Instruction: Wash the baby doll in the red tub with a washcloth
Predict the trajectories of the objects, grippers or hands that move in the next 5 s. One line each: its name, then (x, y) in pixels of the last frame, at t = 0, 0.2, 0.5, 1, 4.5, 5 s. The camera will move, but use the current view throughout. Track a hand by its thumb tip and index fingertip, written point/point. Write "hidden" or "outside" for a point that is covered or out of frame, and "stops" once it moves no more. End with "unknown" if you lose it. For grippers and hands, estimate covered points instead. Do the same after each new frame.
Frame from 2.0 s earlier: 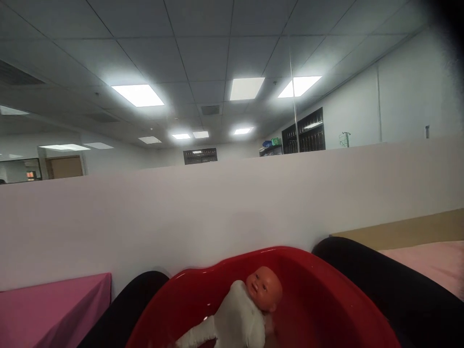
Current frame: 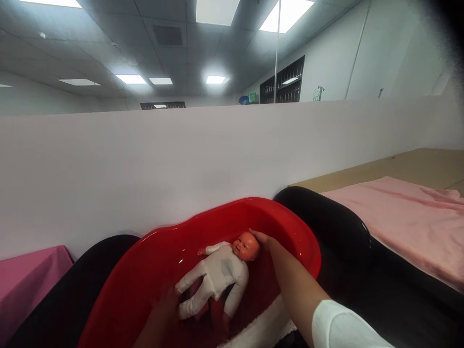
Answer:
white patterned washcloth: (264, 328) (264, 328) (264, 328) (264, 328) outside outside

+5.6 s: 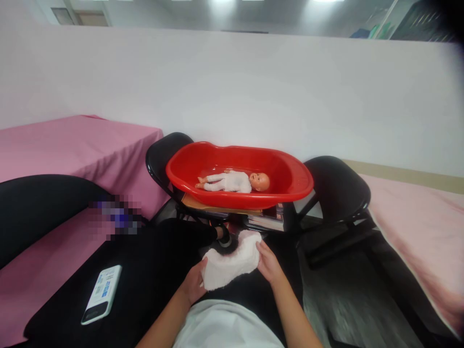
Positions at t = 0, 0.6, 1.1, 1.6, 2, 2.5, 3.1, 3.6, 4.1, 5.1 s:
white patterned washcloth: (231, 263) (232, 262) (232, 263) (231, 258) (229, 260) (231, 258) (230, 257) (231, 259) (230, 255) (232, 253)
left hand: (210, 258)/(218, 258) (215, 259)/(219, 256) (215, 260)/(219, 252) (216, 259)/(218, 252) (214, 256)/(213, 250) (215, 256)/(214, 248) (218, 263)/(217, 252) (214, 261)/(211, 261) (212, 259)/(207, 260) (212, 255)/(206, 255)
right hand: (256, 243)/(251, 234) (253, 251)/(248, 246) (251, 252)/(249, 244) (248, 255)/(246, 247) (246, 253)/(242, 249) (249, 250)/(245, 244) (247, 255)/(244, 248) (245, 251)/(243, 250) (247, 248)/(244, 246) (254, 247)/(254, 247)

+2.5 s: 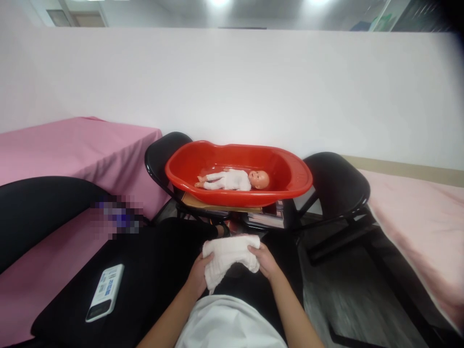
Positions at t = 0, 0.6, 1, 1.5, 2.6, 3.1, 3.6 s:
left hand: (216, 254)/(215, 247) (218, 260)/(217, 250) (214, 259)/(211, 259) (212, 257)/(207, 258) (212, 253)/(207, 253) (211, 250)/(207, 246) (209, 247)/(206, 241)
right hand: (248, 248)/(245, 242) (247, 252)/(243, 246) (245, 248)/(242, 247) (247, 246)/(243, 243) (253, 244)/(253, 245) (254, 245)/(255, 245) (254, 242)/(254, 241)

